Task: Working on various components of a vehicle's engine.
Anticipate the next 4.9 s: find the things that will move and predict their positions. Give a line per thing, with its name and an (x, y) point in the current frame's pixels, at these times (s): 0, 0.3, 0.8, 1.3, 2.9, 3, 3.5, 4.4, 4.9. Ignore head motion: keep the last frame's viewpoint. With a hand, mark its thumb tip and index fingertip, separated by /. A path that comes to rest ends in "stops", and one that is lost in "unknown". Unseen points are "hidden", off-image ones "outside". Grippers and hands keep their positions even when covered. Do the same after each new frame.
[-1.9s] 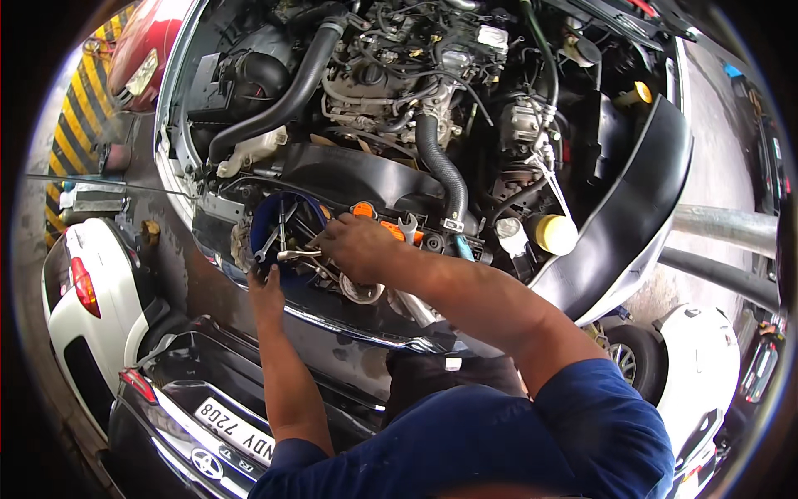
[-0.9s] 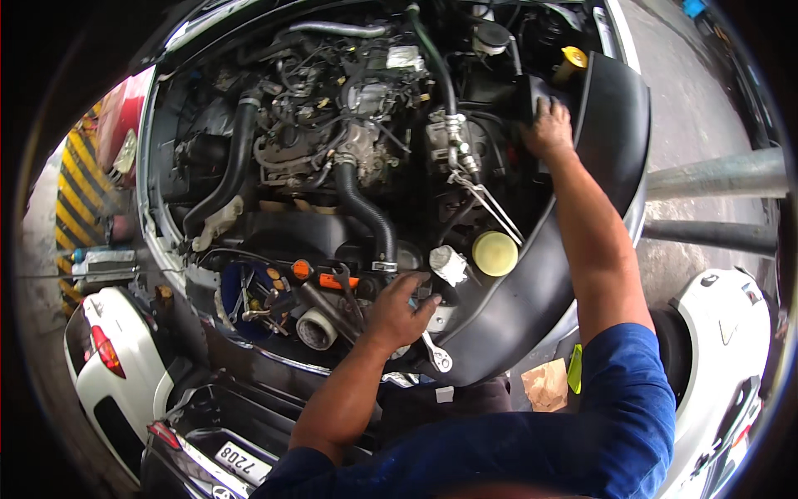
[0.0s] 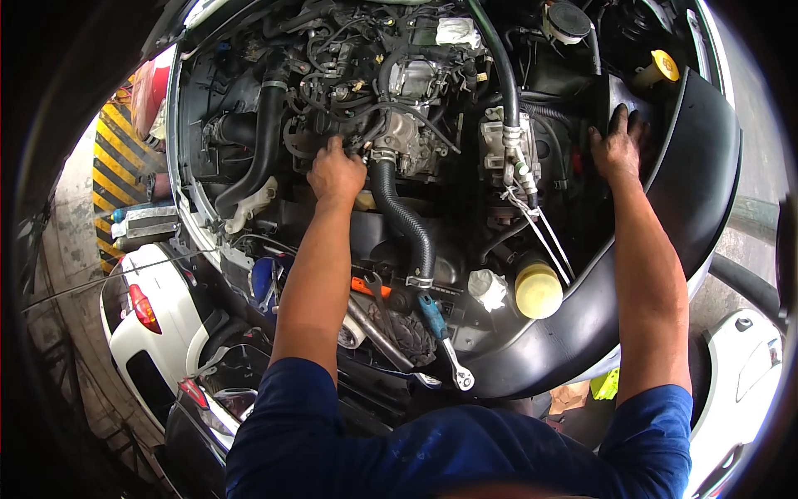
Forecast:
long thin black rubber hose: (401, 109) (405, 108) (420, 97) (424, 105) (390, 96) (387, 87) (403, 57) (384, 70) (382, 61)
left hand: (355, 154)/(347, 142) (382, 127)/(367, 123) (365, 125)/(355, 114) (363, 118)/(361, 108) (336, 114)/(334, 106) (343, 112)/(339, 105) (364, 102)/(355, 94) (353, 105)/(342, 107) (367, 104)/(356, 95)

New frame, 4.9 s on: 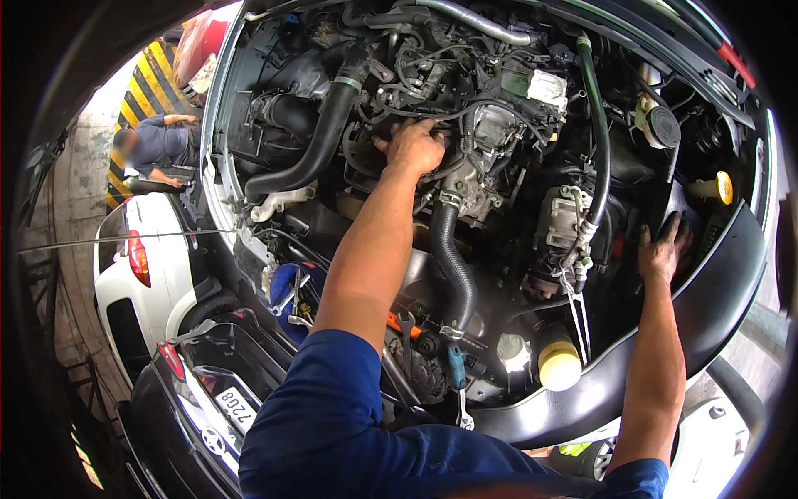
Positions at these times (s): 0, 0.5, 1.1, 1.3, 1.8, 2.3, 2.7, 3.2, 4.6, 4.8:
long thin black rubber hose: (480, 104) (447, 93) (485, 121) (493, 128) (407, 136) (412, 110) (419, 122) (439, 124) hidden hidden
left hand: (441, 135)/(430, 120) (417, 108)/(418, 105) (439, 133)/(425, 119) (456, 134)/(449, 124) (363, 122)/(353, 117) (373, 113)/(360, 110) (393, 123)/(381, 121) (433, 139)/(427, 118) (432, 117)/(420, 114) (429, 108)/(421, 109)

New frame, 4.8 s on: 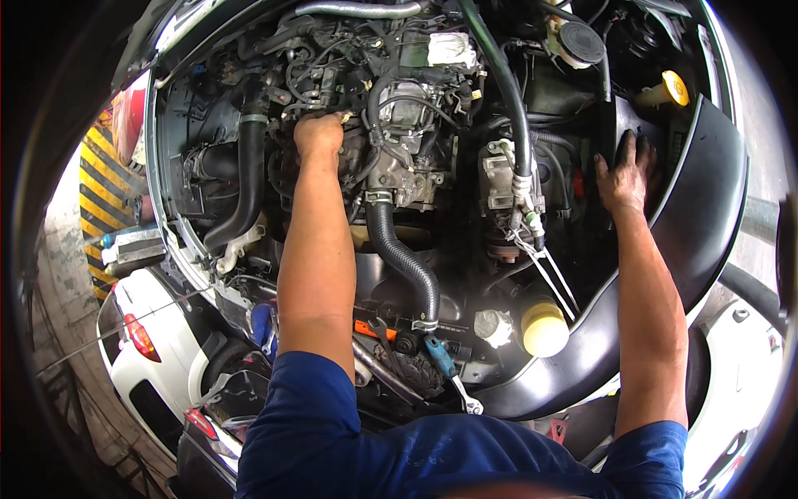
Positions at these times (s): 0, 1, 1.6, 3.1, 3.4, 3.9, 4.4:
left hand: (341, 112)/(334, 114) (343, 111)/(334, 114) (363, 108)/(352, 106) (428, 140)/(422, 117) (430, 133)/(422, 119) (428, 139)/(421, 127) (433, 128)/(424, 113)

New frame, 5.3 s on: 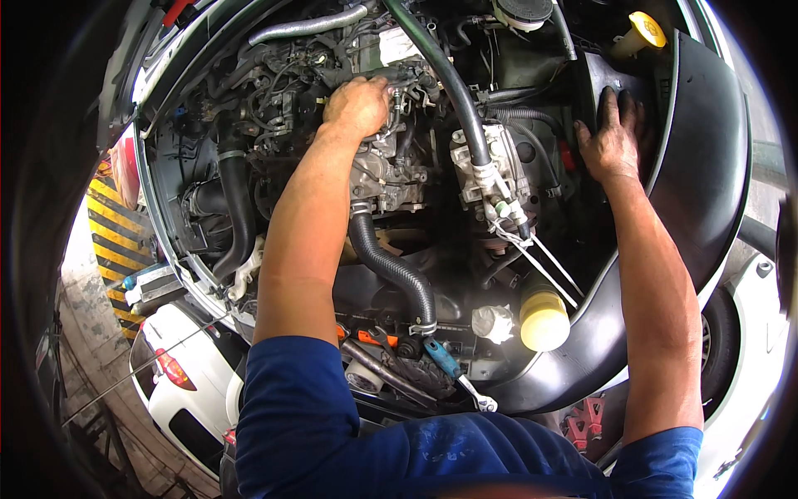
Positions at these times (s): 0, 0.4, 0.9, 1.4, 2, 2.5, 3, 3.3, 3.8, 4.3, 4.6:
left hand: (388, 89)/(381, 81) (377, 84)/(372, 77) (380, 79)/(373, 76) (386, 82)/(377, 76) (384, 81)/(380, 75) (392, 77)/(380, 78) (398, 84)/(391, 82) (400, 80)/(390, 81) (398, 87)/(394, 86) (406, 84)/(400, 82) (409, 84)/(395, 81)

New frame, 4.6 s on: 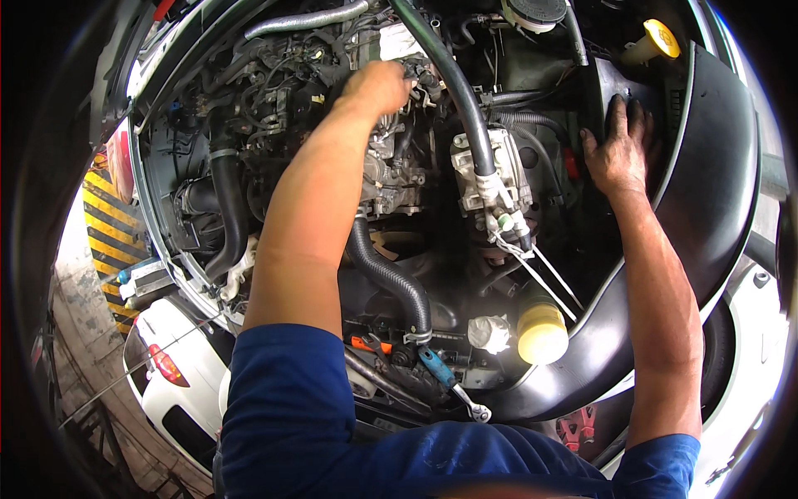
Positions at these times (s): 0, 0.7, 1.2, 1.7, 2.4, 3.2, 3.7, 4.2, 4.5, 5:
left hand: (414, 84)/(400, 80) (402, 128)/(387, 110) (402, 137)/(393, 137) (401, 132)/(391, 132) (400, 137)/(394, 135) (400, 124)/(396, 117) (405, 128)/(393, 110) (402, 189)/(390, 166) (370, 218)/(329, 201) (373, 187)/(335, 167)

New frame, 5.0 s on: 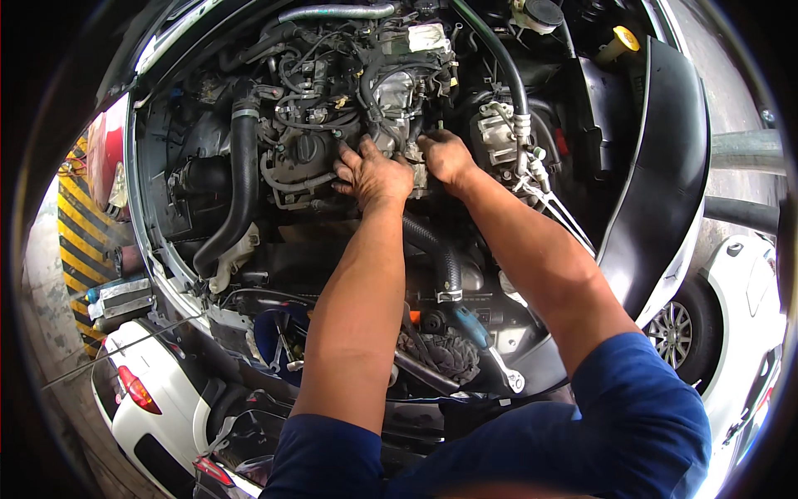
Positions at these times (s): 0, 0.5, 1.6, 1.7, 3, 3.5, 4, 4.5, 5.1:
right hand: (414, 150)/(420, 137) (420, 101)/(413, 109) (415, 113)/(413, 118) (414, 110)/(412, 115) (412, 112)/(408, 116) (403, 119)/(400, 119) (419, 111)/(415, 114) (419, 112)/(412, 118) (415, 120)/(409, 121)

